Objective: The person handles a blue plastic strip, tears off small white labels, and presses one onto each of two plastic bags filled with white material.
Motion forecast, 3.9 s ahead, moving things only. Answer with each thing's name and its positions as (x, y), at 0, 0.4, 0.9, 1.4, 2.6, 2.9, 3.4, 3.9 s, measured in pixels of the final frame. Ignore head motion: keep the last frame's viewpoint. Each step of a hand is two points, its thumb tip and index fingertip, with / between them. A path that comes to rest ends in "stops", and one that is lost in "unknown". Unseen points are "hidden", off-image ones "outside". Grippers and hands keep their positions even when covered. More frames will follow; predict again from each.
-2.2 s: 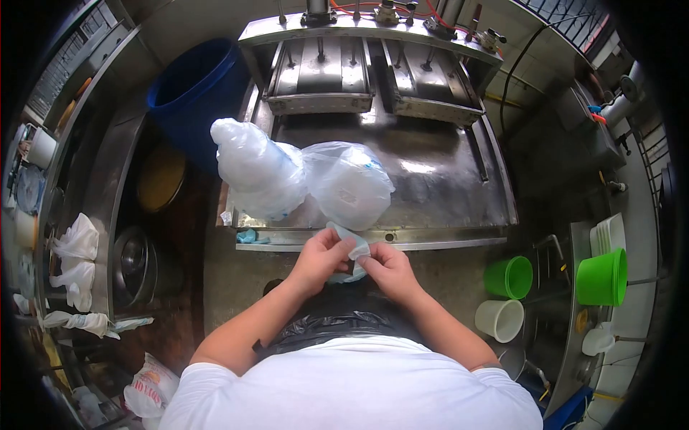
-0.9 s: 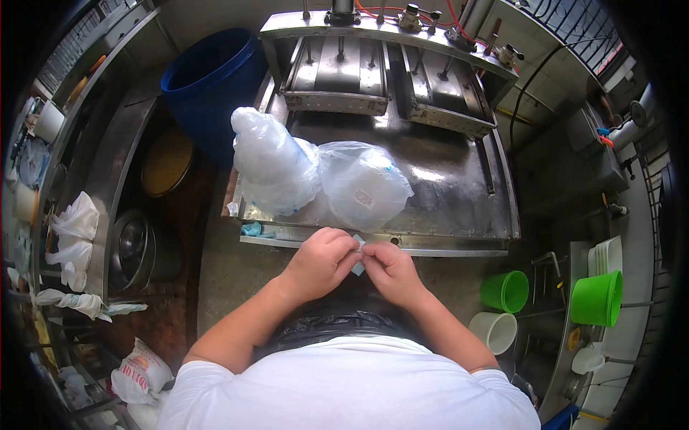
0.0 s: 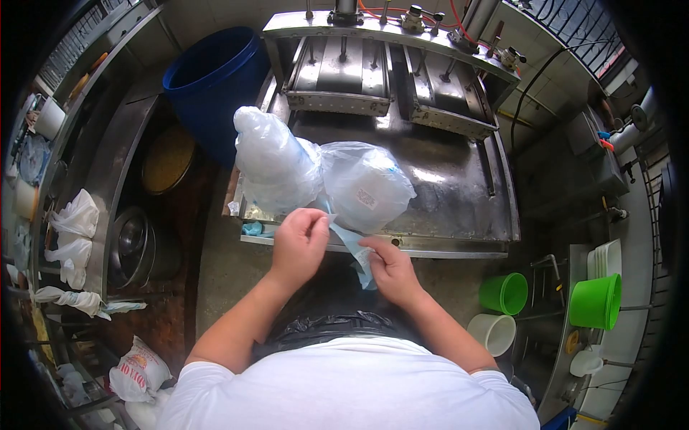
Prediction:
light blue backing strip: (358, 252) (366, 264) (354, 261) (346, 261) (315, 243) (321, 241) (325, 241) (331, 242)
small white label: (331, 218) (365, 225) (360, 241) (344, 244) (200, 92) (204, 79) (233, 72) (244, 73)
left hand: (322, 217)/(324, 217) (357, 245)/(361, 231) (351, 234)/(349, 226) (333, 230)/(332, 230) (220, 121)/(194, 101) (236, 123)/(202, 92) (232, 112)/(222, 81) (229, 104)/(225, 73)
right hand: (374, 253)/(365, 237) (371, 246)/(360, 226) (370, 251)/(357, 238) (357, 256)/(345, 246) (320, 249)/(315, 243) (324, 248)/(320, 243) (327, 241)/(319, 239) (334, 240)/(325, 237)

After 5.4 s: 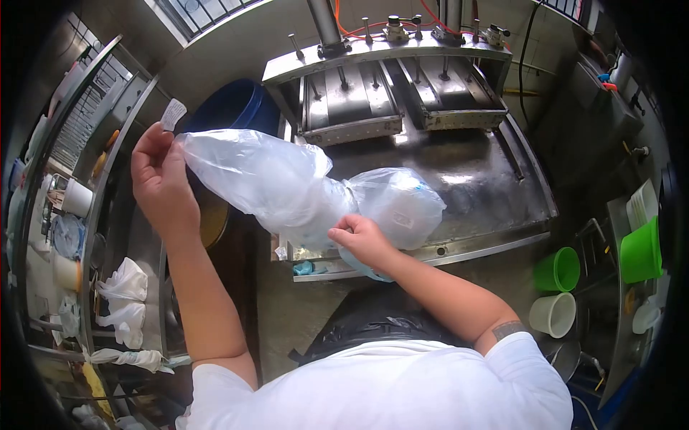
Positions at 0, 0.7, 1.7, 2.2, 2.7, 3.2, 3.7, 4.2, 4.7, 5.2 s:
light blue backing strip: (355, 263) (345, 255) (346, 252) (358, 272) (341, 261) (324, 251) (336, 250) (348, 249) (359, 248) (410, 273)
small white label: (172, 114) (164, 128) (127, 167) (186, 227) (425, 293) (399, 209) (378, 155) (353, 174) (338, 114) (356, 172)
translucent plastic bag with blue print: (264, 177) (262, 185) (251, 186) (264, 218) (327, 264) (396, 277) (404, 272) (408, 276) (409, 209) (401, 231)
left hand: (174, 140)/(163, 123) (167, 150)/(157, 135) (134, 190)/(121, 178) (193, 289)/(161, 231) (392, 360)/(408, 317) (400, 337)/(394, 275) (381, 210)/(382, 160) (374, 233)/(358, 180) (380, 157)/(346, 118) (374, 203)/(358, 174)
right hand: (333, 231)/(335, 232) (315, 213)/(314, 215) (332, 215)/(333, 227) (354, 228)/(336, 221) (338, 222)/(314, 221) (410, 257)/(396, 257) (438, 291)/(421, 289) (464, 254)/(463, 257) (453, 165)/(446, 169) (425, 214)/(425, 221)

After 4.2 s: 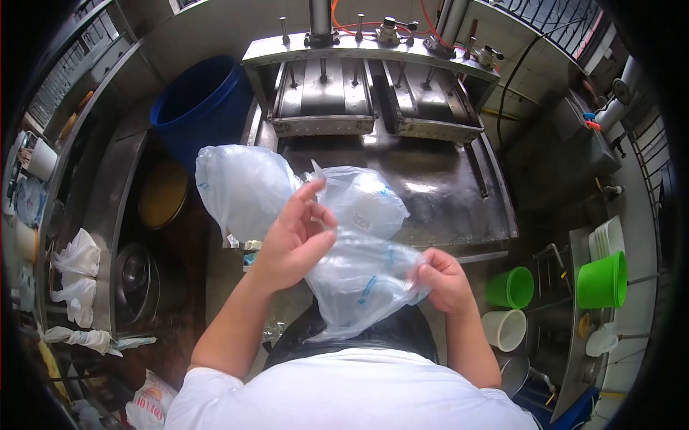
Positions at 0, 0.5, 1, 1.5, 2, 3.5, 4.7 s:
light blue backing strip: (302, 247) (313, 247) (362, 276) (338, 276) (401, 214) (392, 228) (391, 244)
small white label: (318, 170) (312, 105) (320, 167) (324, 173) (322, 182) (337, 145) (303, 133)
translucent plastic bag with blue print: (361, 279) (377, 218) (362, 232) (365, 238) (377, 247) (366, 222) (350, 216)
left hand: (331, 234)/(322, 177) (348, 156)/(320, 111) (334, 201)/(322, 169) (336, 203)/(326, 175) (329, 216)/(318, 195) (379, 208)/(343, 149) (313, 186)/(308, 141)
right hand: (422, 265)/(420, 268) (423, 175)/(415, 178) (385, 219)/(383, 226) (386, 221)/(388, 230) (385, 254)/(394, 207) (356, 242)/(366, 209) (372, 217)/(375, 205)

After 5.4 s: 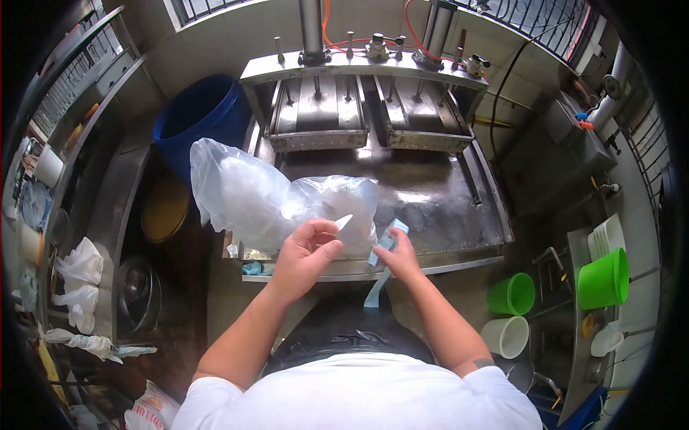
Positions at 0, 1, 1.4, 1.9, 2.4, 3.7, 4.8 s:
light blue backing strip: (383, 258) (381, 265) (374, 261) (377, 262) (391, 267) (380, 254) (378, 205)
small white label: (342, 221) (361, 228) (363, 230) (365, 228) (362, 232) (362, 232) hidden
left hand: (339, 244)/(338, 228) (350, 226)/(347, 224) (352, 228)/(352, 223) (359, 231)/(359, 229) (351, 227)/(348, 227) (352, 233)/(351, 236) (350, 245)/(347, 241)
right hand: (375, 250)/(391, 228) (390, 223)/(390, 214) (370, 230)/(376, 214) (373, 228)/(380, 215) (384, 230)/(390, 214) (373, 239)/(381, 223) (358, 199)/(365, 193)

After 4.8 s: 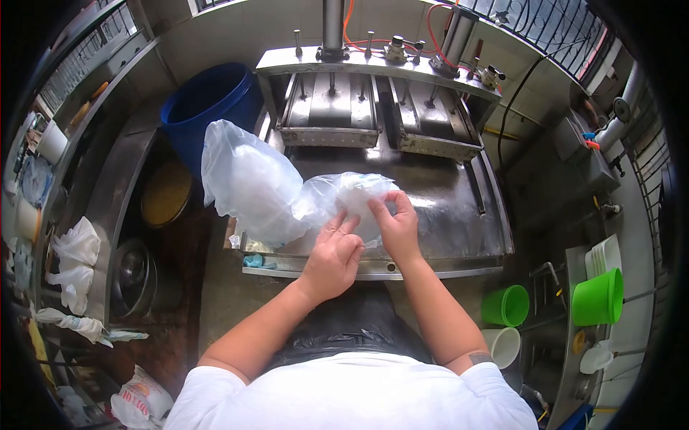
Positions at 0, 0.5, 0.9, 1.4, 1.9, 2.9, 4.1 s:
light blue backing strip: (390, 206) (372, 219) (376, 175) (381, 182) (375, 171) (398, 236) (397, 244)
small white label: hidden (338, 204) (357, 219) (355, 201) stops
left hand: (360, 245)/(358, 241) (328, 209)/(323, 206) (347, 222)/(343, 218) (352, 202)/(348, 199) (351, 196)/(342, 196) (333, 252)/(324, 237) (344, 259)/(330, 243)
right hand: (370, 200)/(377, 194) (380, 197)/(382, 207) (382, 201)/(382, 206) (374, 200)/(382, 201) (371, 199)/(380, 201) (398, 240)/(399, 234) (395, 250)/(391, 240)

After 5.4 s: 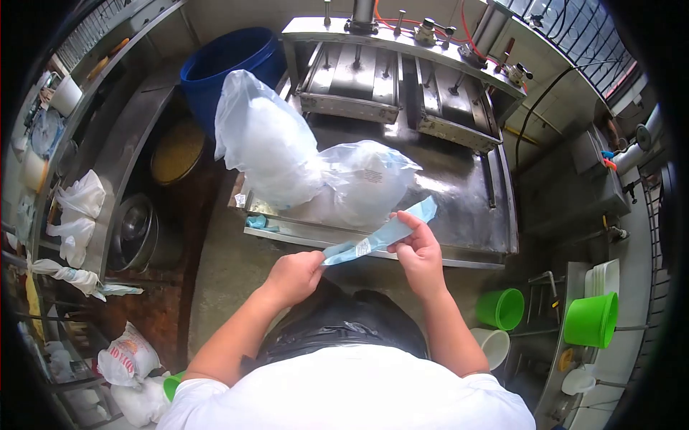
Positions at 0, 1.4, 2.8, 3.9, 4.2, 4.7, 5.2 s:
light blue backing strip: (379, 239) (310, 245) (312, 268) (304, 270) (318, 260) (340, 267) (344, 263)
short light blue strip piece: hidden (269, 232) (259, 218) (241, 218) (267, 228) (261, 220) (274, 226)
left hand: (322, 266)/(322, 261) (259, 236)/(263, 244) (253, 212)/(252, 208) (257, 221)/(256, 211) (257, 216)/(257, 210) (270, 226)/(263, 225) (263, 222)/(263, 219)
right hand: (399, 239)/(398, 211) (312, 239)/(314, 236) (318, 248)/(315, 260) (314, 271)/(310, 260) (334, 257)/(323, 241) (351, 241)/(343, 236) (346, 236)/(341, 236)

